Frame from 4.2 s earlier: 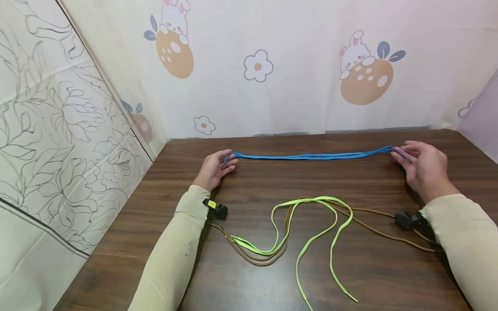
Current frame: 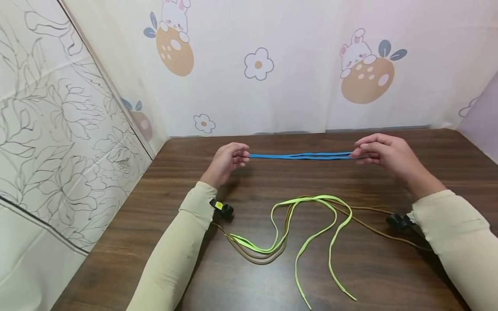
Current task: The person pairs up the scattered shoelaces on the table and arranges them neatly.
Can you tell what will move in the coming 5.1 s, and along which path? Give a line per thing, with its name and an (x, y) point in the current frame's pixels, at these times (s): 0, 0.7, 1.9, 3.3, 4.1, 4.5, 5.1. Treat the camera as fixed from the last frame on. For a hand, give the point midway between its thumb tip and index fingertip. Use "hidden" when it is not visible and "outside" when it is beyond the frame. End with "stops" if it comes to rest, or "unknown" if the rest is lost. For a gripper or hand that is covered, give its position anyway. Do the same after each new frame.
left hand: (253, 147) (269, 156) (287, 185) (291, 203) stops
right hand: (367, 144) (351, 166) (348, 177) (339, 192) (343, 203) (346, 206) (351, 203)

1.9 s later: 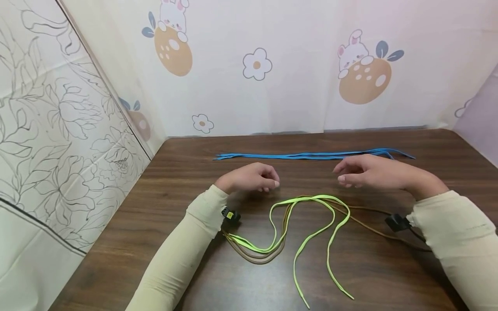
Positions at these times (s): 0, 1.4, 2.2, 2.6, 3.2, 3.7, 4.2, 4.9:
left hand: (285, 185) (289, 202) (288, 207) (289, 207) (287, 206) (286, 204) (285, 202) (285, 197)
right hand: (346, 177) (337, 191) (340, 202) (344, 205) (349, 203) (354, 202) (356, 201) (356, 193)

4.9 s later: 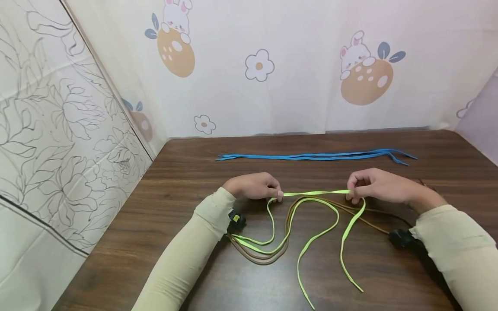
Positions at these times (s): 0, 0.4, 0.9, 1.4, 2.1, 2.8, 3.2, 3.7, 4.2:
neon green shoelace: (313, 193) (313, 192) (313, 188) (314, 184) (314, 172) (313, 165) (313, 162) stops
left hand: (288, 198) (288, 197) (287, 196) (288, 192) (281, 178) (272, 168) (268, 167) (266, 165) (263, 166)
right hand: (359, 194) (360, 193) (359, 188) (361, 182) (370, 170) (375, 163) (381, 161) (390, 154) (397, 153)

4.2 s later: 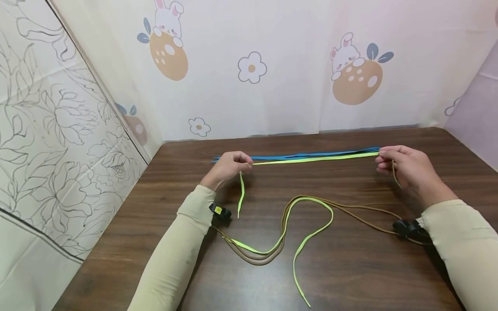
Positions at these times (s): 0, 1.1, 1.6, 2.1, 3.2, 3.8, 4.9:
left hand: (258, 166) (249, 162) (249, 161) (248, 159) (232, 151) (232, 152) (228, 153)
right hand: (387, 151) (400, 150) (402, 151) (405, 151) (403, 146) (413, 145) (414, 145)

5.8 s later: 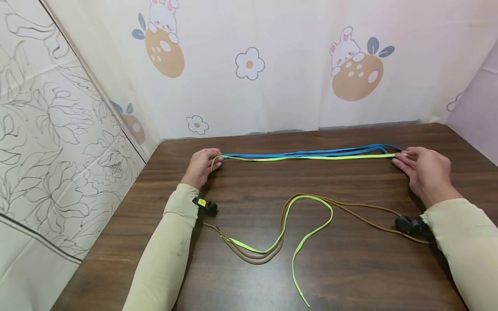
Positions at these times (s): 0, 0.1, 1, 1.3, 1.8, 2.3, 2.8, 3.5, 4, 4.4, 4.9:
left hand: (225, 152) (224, 151) (217, 153) (216, 153) (216, 149) (232, 144) (253, 152) (262, 161) stops

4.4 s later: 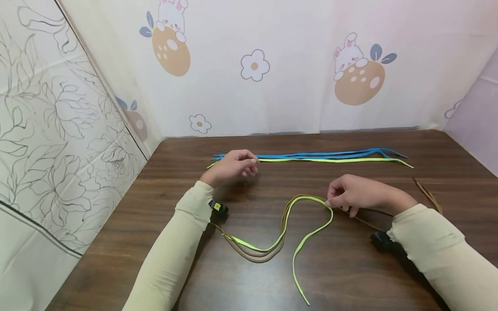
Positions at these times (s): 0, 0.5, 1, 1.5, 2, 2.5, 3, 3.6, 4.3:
neon green shoelace: (312, 198) (312, 198) (313, 198) (313, 195) (313, 190) (312, 184) (313, 176) (314, 174) (311, 177)
left hand: (264, 163) (265, 165) (266, 165) (265, 165) (266, 165) (269, 166) (275, 169) (289, 176) (310, 186)
right hand: (339, 206) (339, 209) (341, 205) (340, 202) (336, 198) (331, 191) (331, 180) (332, 175) (327, 177)

